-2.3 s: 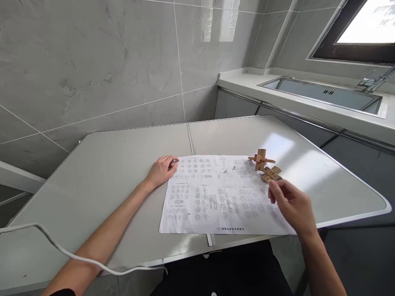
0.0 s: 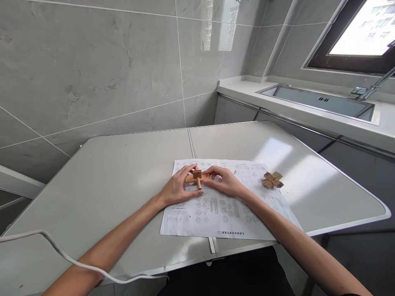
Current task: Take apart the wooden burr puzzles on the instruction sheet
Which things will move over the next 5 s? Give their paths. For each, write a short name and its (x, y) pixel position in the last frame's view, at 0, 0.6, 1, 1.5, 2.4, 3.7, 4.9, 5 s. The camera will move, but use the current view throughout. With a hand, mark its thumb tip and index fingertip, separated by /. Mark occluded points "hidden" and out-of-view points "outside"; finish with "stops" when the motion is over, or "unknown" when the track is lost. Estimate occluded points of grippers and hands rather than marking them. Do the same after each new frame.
flat brown wooden puzzle piece with notch: (199, 182) (199, 182) (199, 183) (199, 174) (195, 183) (205, 175) stops
left hand: (204, 194)/(200, 166) (203, 193)/(200, 163) (204, 197)/(200, 164) (201, 184)/(198, 174) (200, 189)/(197, 165) (197, 181)/(193, 163) (201, 184)/(193, 160) (201, 185)/(194, 160)
right hand: (203, 181)/(203, 176) (204, 181)/(204, 176) (204, 182)/(203, 176) (206, 179)/(203, 175) (207, 182)/(203, 183) (205, 188)/(206, 165) (204, 182)/(200, 173) (204, 181)/(201, 175)

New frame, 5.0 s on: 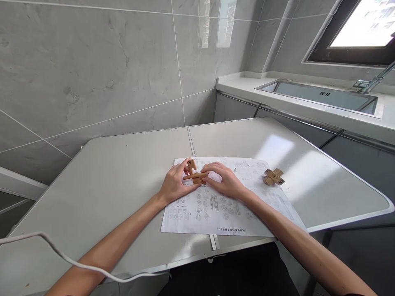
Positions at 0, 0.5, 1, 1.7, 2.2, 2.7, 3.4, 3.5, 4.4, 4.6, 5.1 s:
flat brown wooden puzzle piece with oval slot: (196, 176) (199, 175) (197, 178) (196, 181) (197, 178) (197, 178) (199, 179) (199, 179) (199, 180) (201, 187) (209, 177)
left hand: (201, 184)/(193, 159) (199, 181)/(202, 170) (200, 181)/(199, 171) (198, 183)/(201, 172) (199, 182)/(199, 174) (197, 183)/(198, 173) (192, 172)/(197, 174) (191, 171)/(198, 173) (192, 171)/(199, 172) (189, 169)/(199, 171) (195, 174)/(197, 175)
right hand: (204, 179)/(201, 174) (206, 178)/(203, 178) (205, 181)/(204, 181) (206, 183)/(206, 184) (206, 178)/(207, 177) (205, 179)/(207, 180) (207, 181)/(209, 180) (207, 181)/(209, 181) (207, 181)/(209, 182) (206, 184)/(207, 185) (212, 165)/(211, 166)

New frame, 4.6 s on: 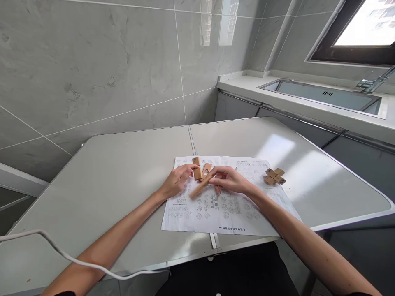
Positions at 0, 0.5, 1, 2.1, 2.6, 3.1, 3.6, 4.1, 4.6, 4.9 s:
flat brown wooden puzzle piece with notch: (197, 169) (194, 171) (196, 173) (188, 176) (185, 174) (186, 173) (186, 171) (180, 171) (175, 171) (175, 171)
flat brown wooden puzzle piece with notch: (207, 169) (207, 169) (207, 169) (192, 175) (189, 172) (189, 172) (188, 169) (186, 171) (181, 169) (181, 169)
flat brown wooden puzzle piece with oval slot: (201, 186) (210, 175) (214, 175) (195, 175) (192, 171) (192, 170) (191, 170) (191, 169) (188, 165) (188, 165)
pale notched wooden block: (275, 177) (275, 177) (275, 177) (275, 177) (275, 177) (275, 177) (275, 177) (263, 171) (218, 156) (214, 160)
pale notched wooden block: (275, 177) (275, 177) (275, 177) (275, 177) (275, 177) (275, 177) (275, 177) (263, 171) (218, 159) (214, 165)
pale wooden block with narrow neck: (275, 177) (275, 177) (275, 177) (275, 177) (275, 177) (275, 177) (275, 177) (263, 171) (216, 157) (213, 162)
left hand: (190, 167)/(199, 169) (196, 172)/(197, 174) (196, 175)/(197, 172) (200, 178)/(199, 169) (197, 174)/(195, 165) (197, 175)/(194, 164) (197, 173)/(195, 162) (196, 171)/(197, 159) (221, 173)/(207, 156) (217, 167)/(209, 159)
right hand: (207, 183)/(207, 184) (213, 164)/(211, 165) (218, 164)/(215, 166) (208, 178)/(201, 173) (208, 178)/(201, 174) (210, 177)/(204, 175) (278, 164)/(279, 163) (265, 169)/(266, 176) (223, 155)/(218, 160) (219, 163)/(218, 165)

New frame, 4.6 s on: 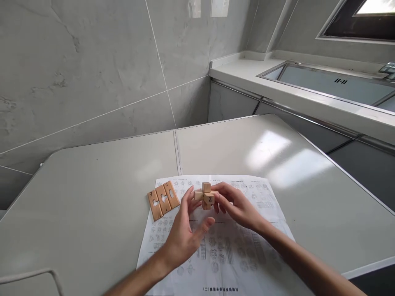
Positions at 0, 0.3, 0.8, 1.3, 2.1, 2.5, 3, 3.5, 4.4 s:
pale notched wooden block: (207, 193) (202, 196) (203, 210) (211, 216) (204, 207) (200, 204) (199, 205) (199, 205) (202, 195)
pale notched wooden block: (207, 199) (202, 204) (204, 214) (210, 226) (206, 217) (203, 215) (202, 215) (204, 215) (205, 211)
pale wooden block with narrow neck: (205, 196) (201, 199) (204, 210) (213, 220) (205, 212) (202, 209) (201, 209) (201, 209) (212, 191)
left hand: (211, 219)/(194, 187) (206, 213)/(197, 188) (216, 234)/(206, 199) (222, 249)/(215, 206) (218, 230)/(203, 200) (214, 222)/(198, 196) (214, 222)/(197, 199) (214, 221)/(198, 201) (210, 217)/(209, 201)
right hand: (213, 195)/(207, 195) (208, 203)/(208, 201) (212, 218)/(207, 215) (220, 232)/(218, 235) (208, 215)/(207, 210) (208, 210)/(206, 205) (209, 209)/(206, 209) (210, 212)/(207, 208) (217, 193)/(213, 191)

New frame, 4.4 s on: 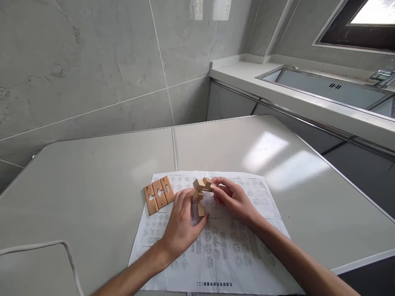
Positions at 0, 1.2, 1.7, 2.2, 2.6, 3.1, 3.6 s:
pale notched wooden block: (198, 190) (186, 193) (192, 205) (190, 207) (187, 205) (187, 208) (154, 241)
pale notched wooden block: (201, 206) (199, 204) (199, 204) (199, 204) (193, 200) (193, 203) (163, 235)
pale wooden block with narrow neck: (208, 185) (208, 180) (210, 181) (204, 191) (200, 197) (199, 200) (171, 227)
left hand: (205, 212)/(205, 196) (186, 197)/(187, 181) (195, 215)/(196, 192) (202, 217)/(200, 190) (200, 209)/(193, 186) (198, 211)/(198, 190) (168, 239)/(162, 216)
right hand: (213, 187)/(209, 186) (218, 180)/(213, 183) (219, 181)/(217, 183) (211, 194)/(211, 193) (206, 205)/(206, 200) (205, 206)/(198, 203) (210, 198)/(203, 201)

